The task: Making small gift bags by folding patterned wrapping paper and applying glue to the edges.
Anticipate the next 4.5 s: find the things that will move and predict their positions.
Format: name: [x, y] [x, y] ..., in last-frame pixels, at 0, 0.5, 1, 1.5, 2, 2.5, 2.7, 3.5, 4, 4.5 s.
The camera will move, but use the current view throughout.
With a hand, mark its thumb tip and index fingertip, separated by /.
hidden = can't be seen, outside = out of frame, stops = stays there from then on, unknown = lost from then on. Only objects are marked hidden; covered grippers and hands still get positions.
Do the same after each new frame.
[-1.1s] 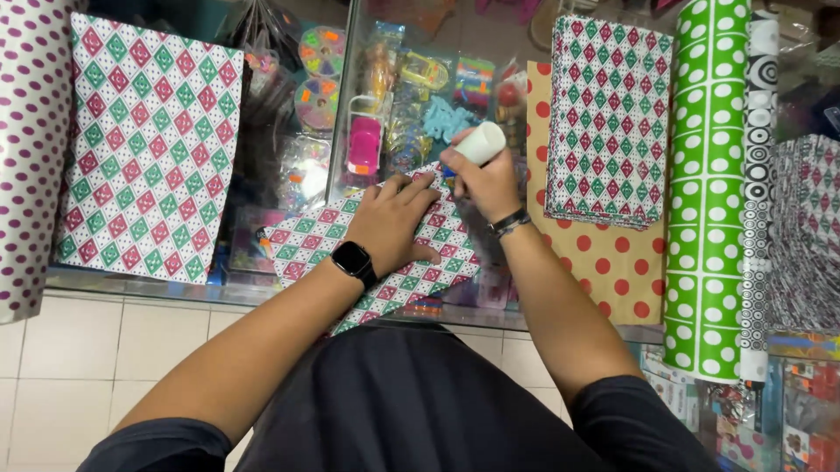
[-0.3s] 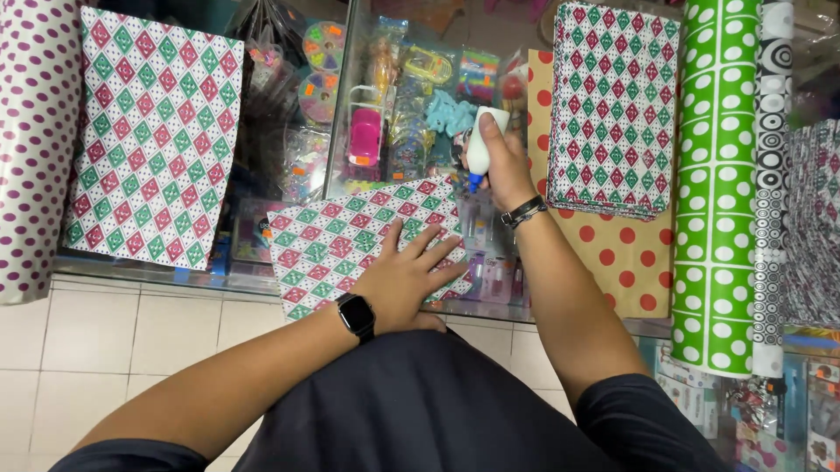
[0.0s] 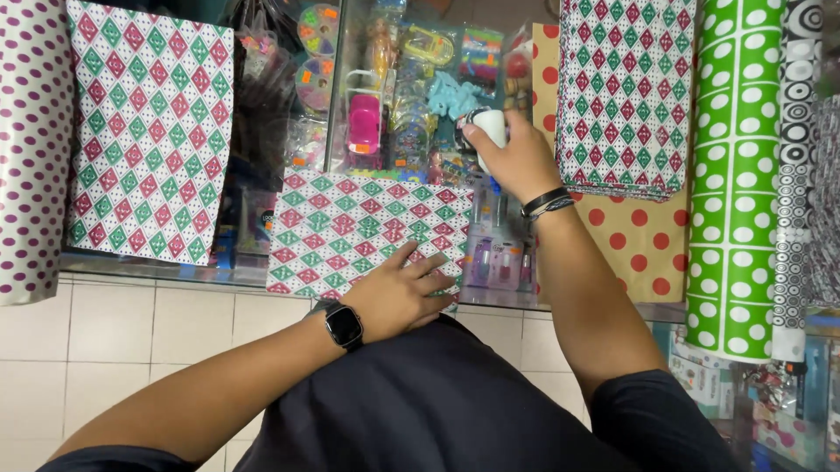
white glue bottle with blue tip: [488, 134] [517, 145] stops
pink and green diamond-patterned paper bag: [370, 239] [353, 203] [399, 226] [215, 179] [195, 137] [187, 139] [188, 140] [161, 139] stops
pink and green diamond-patterned paper bag: [626, 89] [626, 89] [626, 89] [626, 89] [626, 89] [626, 89] [626, 89] [626, 89] [632, 86] [747, 81]
left hand: [442, 315]/[449, 300] [397, 219]/[409, 206] [304, 249]/[300, 253] [120, 134]/[131, 137] [96, 88]/[81, 72] [90, 93]/[76, 66] [89, 92]/[66, 60] [384, 183]/[376, 148] [453, 227]/[456, 198] [454, 225]/[454, 204]
right hand: [465, 132]/[493, 130] [456, 224]/[444, 215] [450, 204]/[447, 196] [290, 200]/[293, 164] [263, 229]/[263, 217] [276, 239]/[273, 227] [287, 246]/[283, 235] [569, 173]/[623, 139] [590, 174]/[622, 136] [763, 153]/[759, 134]

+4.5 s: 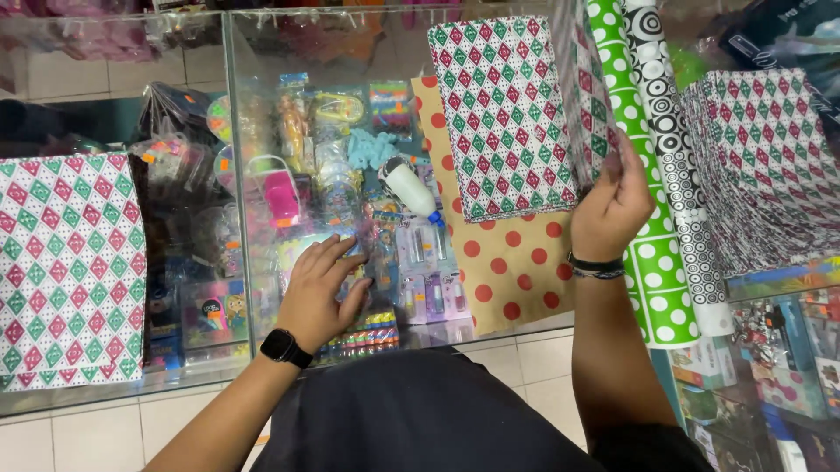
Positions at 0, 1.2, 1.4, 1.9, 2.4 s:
white glue bottle with blue tip: [413, 191] [386, 160] [382, 157] [356, 156] [380, 185]
pink and green diamond-patterned paper bag: [584, 98] [291, 303] [296, 293] stops
left hand: [368, 280]/[364, 261] [387, 281]/[362, 236] [386, 267]/[357, 221] [385, 266]/[356, 226] [384, 266]/[351, 233]
right hand: [608, 161]/[601, 145] [368, 178]/[387, 154] [353, 170]/[372, 158] [331, 169]/[350, 147] [356, 196]/[376, 185]

